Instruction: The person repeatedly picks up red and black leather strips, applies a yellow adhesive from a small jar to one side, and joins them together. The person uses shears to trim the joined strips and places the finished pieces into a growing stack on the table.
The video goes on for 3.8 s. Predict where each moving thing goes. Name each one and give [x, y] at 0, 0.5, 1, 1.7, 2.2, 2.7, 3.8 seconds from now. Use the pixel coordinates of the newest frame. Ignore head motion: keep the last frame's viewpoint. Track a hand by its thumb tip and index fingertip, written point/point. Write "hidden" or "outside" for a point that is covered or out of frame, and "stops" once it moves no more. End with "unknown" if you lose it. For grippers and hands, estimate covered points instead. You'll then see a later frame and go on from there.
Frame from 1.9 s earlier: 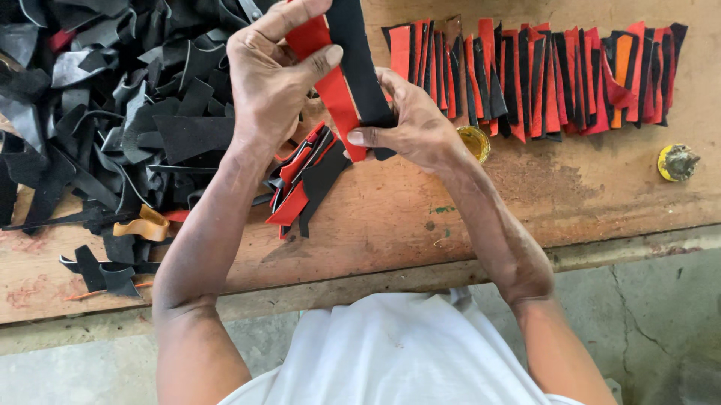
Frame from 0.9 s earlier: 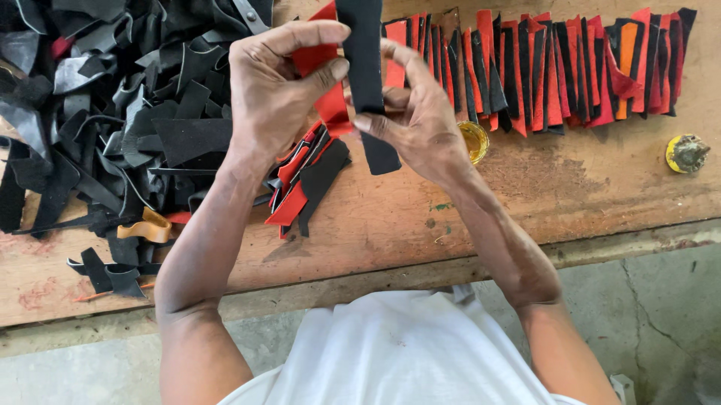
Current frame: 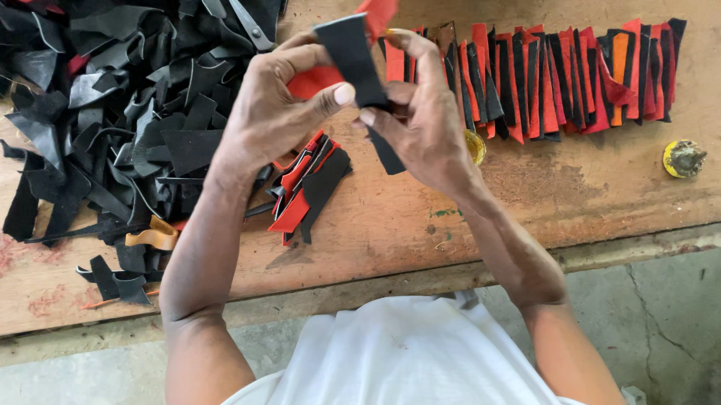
red leather strip: [321, 77] [324, 116] [373, 65] [351, 58] [343, 29] [337, 55] [338, 71]
black leather strip: [366, 90] [358, 126] [284, 51] [329, 99] [323, 100] [309, 86] [306, 83]
left hand: [345, 94]/[344, 67] [360, 123]/[366, 105] [315, 77]/[297, 30] [325, 60]/[324, 22] [317, 61]/[310, 25] [293, 44]/[280, 35] [295, 36]/[288, 29]
right hand: [362, 105]/[399, 34] [390, 86]/outside [379, 85]/[420, 9] [370, 109]/[390, 29] [353, 82]/[397, 6] [371, 107]/[387, 33] [367, 126]/[377, 58]

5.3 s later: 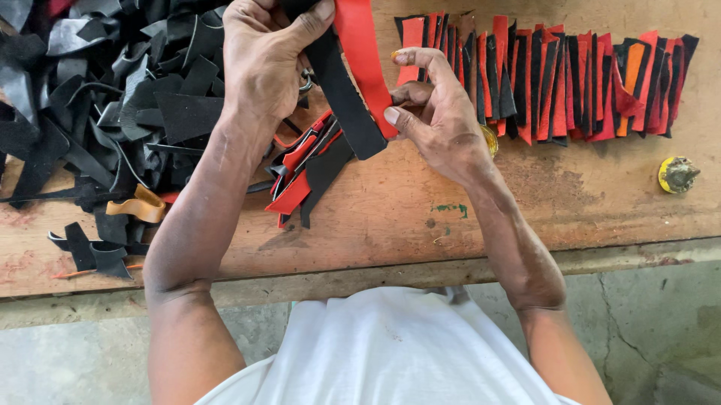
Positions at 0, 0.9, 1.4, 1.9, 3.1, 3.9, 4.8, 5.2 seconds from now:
red leather strip: [363, 58] [522, 39] [501, 72] [500, 70] [455, 92] [423, 65] [398, 112] [406, 111]
black leather strip: [338, 81] [368, 58] [365, 20] hidden outside stops
left hand: [325, 3]/outside [352, 10]/outside outside [370, 8]/[375, 3] [432, 108]/[462, 77] [420, 77]/[438, 23] [415, 89]/[431, 32] [414, 83]/[431, 28]
right hand: [387, 113]/[400, 60] [537, 83]/[592, 44] [550, 104]/[611, 58] [539, 95]/[593, 55] [498, 59]/[530, 31] [463, 192]/[466, 161] [439, 165]/[508, 47] [433, 167]/[493, 43]

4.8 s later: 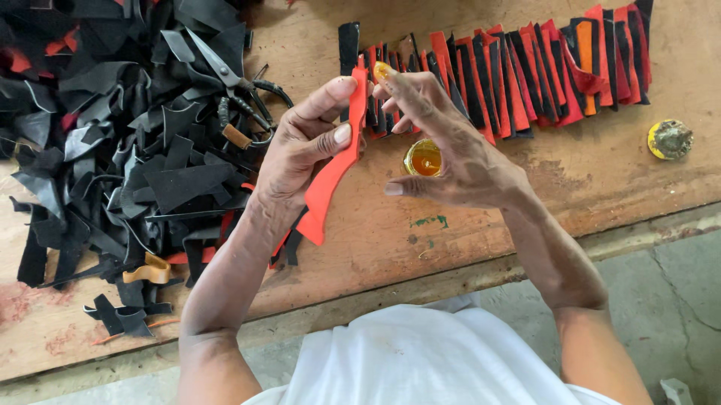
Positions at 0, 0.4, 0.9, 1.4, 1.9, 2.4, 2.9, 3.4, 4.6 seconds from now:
red leather strip: [341, 158] [348, 154] [341, 143] [332, 145] [335, 125] [335, 128] [340, 118] [359, 126] [346, 93]
left hand: [348, 135]/[351, 82] [344, 130]/[350, 79] [339, 118]/[341, 63] [339, 120]/[340, 61] [334, 113]/[329, 42] [328, 99]/[314, 88] [330, 122]/[322, 76] [349, 136]/[350, 77] [346, 131]/[325, 34]
right hand: [389, 196]/[403, 83] [381, 200]/[385, 85] [379, 196]/[371, 129] [381, 163]/[394, 73] [366, 186]/[349, 126] [374, 180]/[355, 134] [424, 175]/[412, 126] [444, 197]/[430, 165] [384, 176]/[364, 156]

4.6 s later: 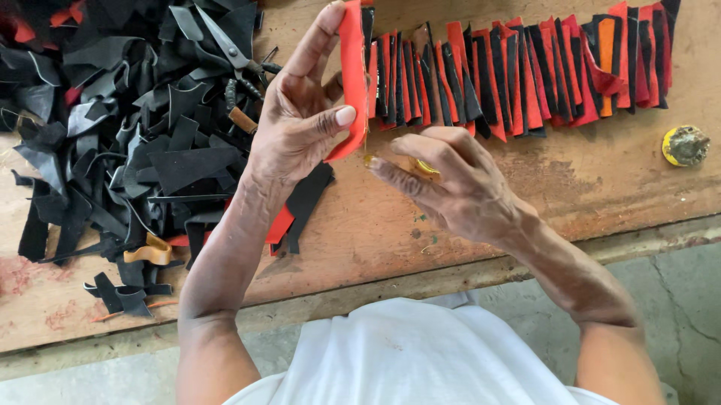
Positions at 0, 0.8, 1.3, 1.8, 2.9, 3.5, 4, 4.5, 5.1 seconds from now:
red leather strip: hidden hidden hidden hidden [290, 46] [304, 54] [321, 73] [314, 76] [333, 82]
left hand: [353, 121]/[335, 19] [359, 155]/[369, 54] [361, 178]/[379, 79] [355, 157]/[373, 83] [328, 111]/[332, 81] [348, 137]/[352, 128] [357, 140]/[351, 61] [357, 135]/[352, 53] [287, 100]/[296, 77]
right hand: [389, 170]/[371, 147] [429, 107]/[389, 97] [418, 85]/[452, 7] [433, 41]/[414, 18] [357, 22]/[358, 26] [348, 37]/[357, 22] [358, 38]/[366, 26] unknown

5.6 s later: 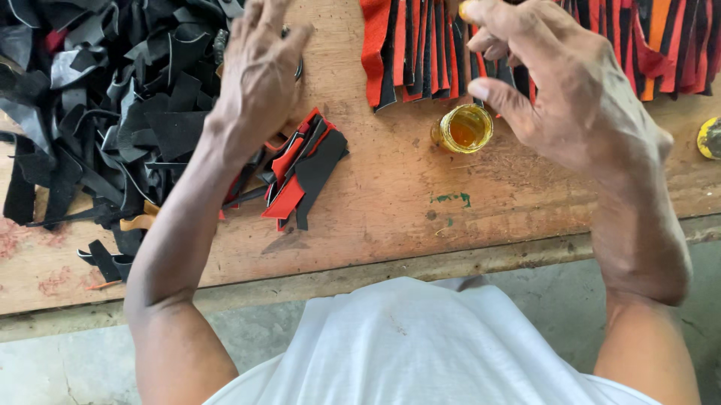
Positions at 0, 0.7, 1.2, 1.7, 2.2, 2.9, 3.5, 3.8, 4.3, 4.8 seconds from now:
black leather strip: [319, 169] [323, 171] [344, 127] [400, 103] [400, 93] [399, 36] outside [376, 36] [385, 62] [369, 10]
left hand: [290, 60]/[307, 42] [336, 155]/[343, 148] [350, 118]/[344, 101] [388, 87]/[398, 36] [386, 81]/[400, 16] [394, 74]/outside [384, 39]/outside [371, 39]/outside [380, 73]/outside [375, 80]/outside
right hand: [469, 88]/[477, 29] [468, 175]/[462, 130] [488, 184]/[481, 136] [448, 173]/[494, 59] [413, 157]/[433, 28] [405, 140]/[426, 53] [398, 151]/[385, 122] [413, 114]/[398, 90] [415, 82]/[390, 46] [408, 131]/[391, 101]

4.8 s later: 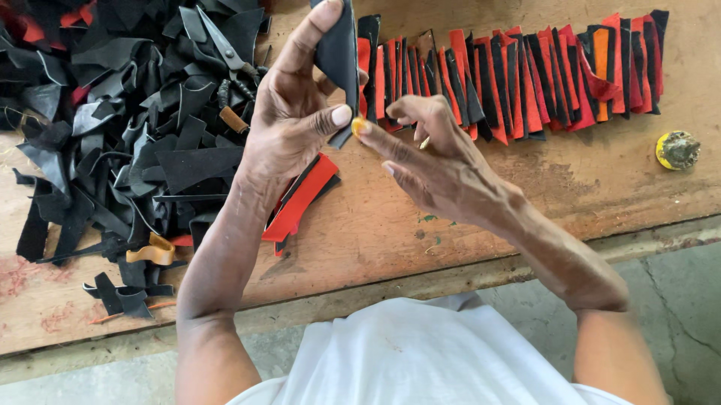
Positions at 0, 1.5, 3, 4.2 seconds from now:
black leather strip: [341, 62] [348, 129] [353, 91] [353, 91]
bunch of red and black leather strips: [295, 202] [295, 202] [295, 202] [334, 207]
red leather strip: [302, 198] [302, 198] [302, 198] [345, 196]
left hand: [349, 117]/[330, 16] [332, 121]/[335, 115] [314, 124]/[332, 98] [364, 165]/[355, 154]
right hand: [388, 159]/[364, 133] [367, 11]/[357, 30] [380, 55]/[388, 42] [422, 181]/[428, 101]

